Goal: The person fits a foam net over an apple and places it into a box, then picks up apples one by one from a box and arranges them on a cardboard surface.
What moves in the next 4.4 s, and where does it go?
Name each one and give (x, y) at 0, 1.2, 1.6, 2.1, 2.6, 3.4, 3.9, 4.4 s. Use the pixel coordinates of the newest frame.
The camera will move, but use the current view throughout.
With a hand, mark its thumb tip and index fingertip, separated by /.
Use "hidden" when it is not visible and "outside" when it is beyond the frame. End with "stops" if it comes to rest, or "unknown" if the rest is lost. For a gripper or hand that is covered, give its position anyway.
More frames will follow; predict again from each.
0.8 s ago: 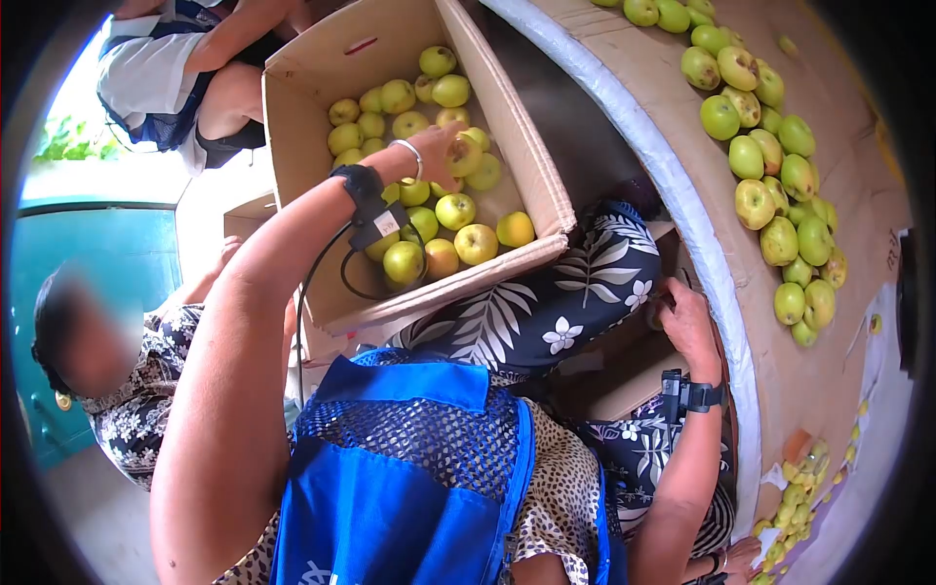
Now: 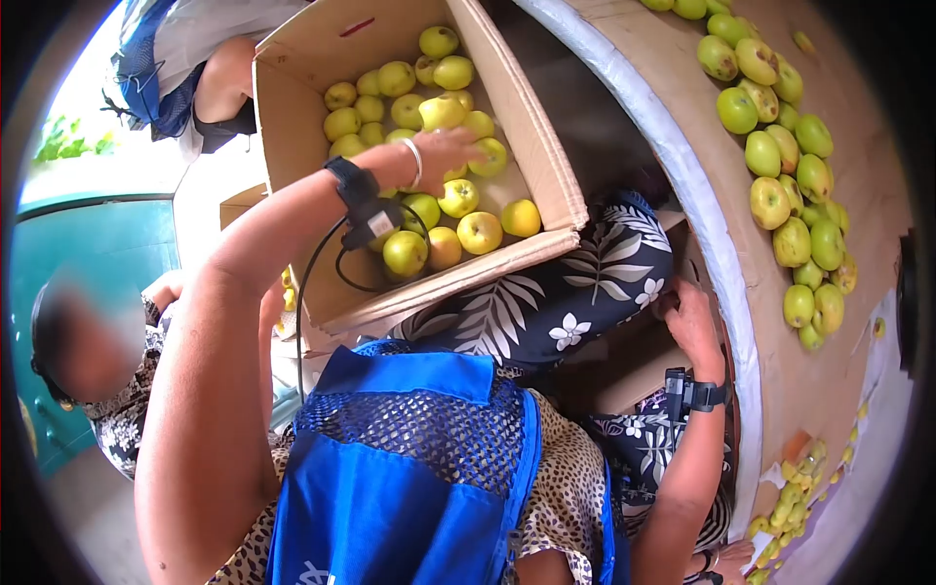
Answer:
yellow-green apple: (458, 197) hidden (504, 90) (464, 93) (473, 87) (860, 234) hidden hidden
left hand: (434, 197)/(483, 161) (468, 211)/(498, 176) (487, 102)/(493, 72) (444, 59)/(480, 87) (453, 38)/(487, 73) (856, 253)/(853, 191) (847, 210)/(858, 203) unknown
right hand: (672, 301)/(667, 286) (677, 325)/(680, 314) (678, 329)/(683, 323) (694, 339)/(697, 332) (694, 330)/(698, 322) (706, 333)/(710, 335) (701, 337)/(704, 327) unknown

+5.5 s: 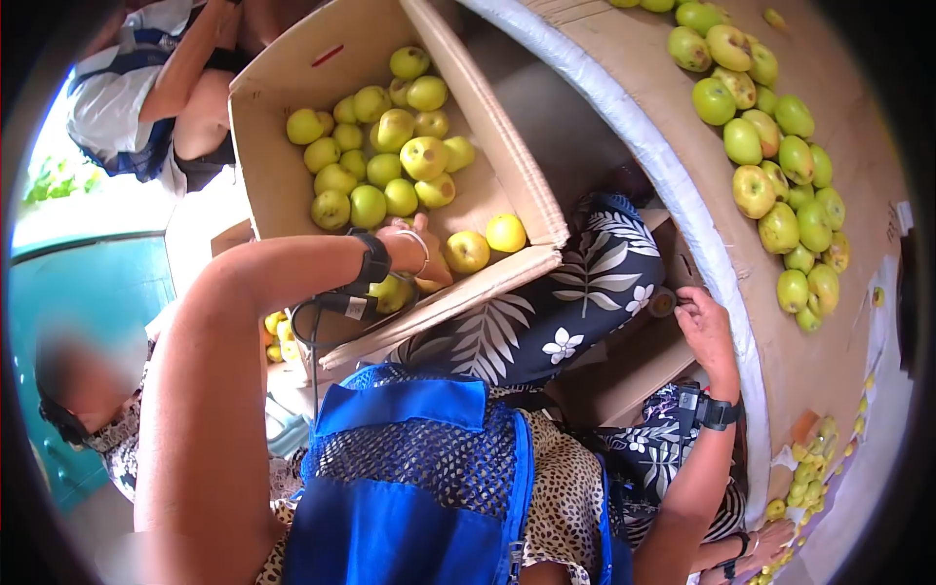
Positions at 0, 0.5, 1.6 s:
yellow-orange apple: (430, 273) (420, 166) (777, 154)
left hand: (446, 288)/(427, 258) (419, 134)/(429, 152) (762, 172)/(800, 118)
right hand: (679, 310)/(680, 294) (692, 325)/(696, 307) (688, 329)/(693, 313)

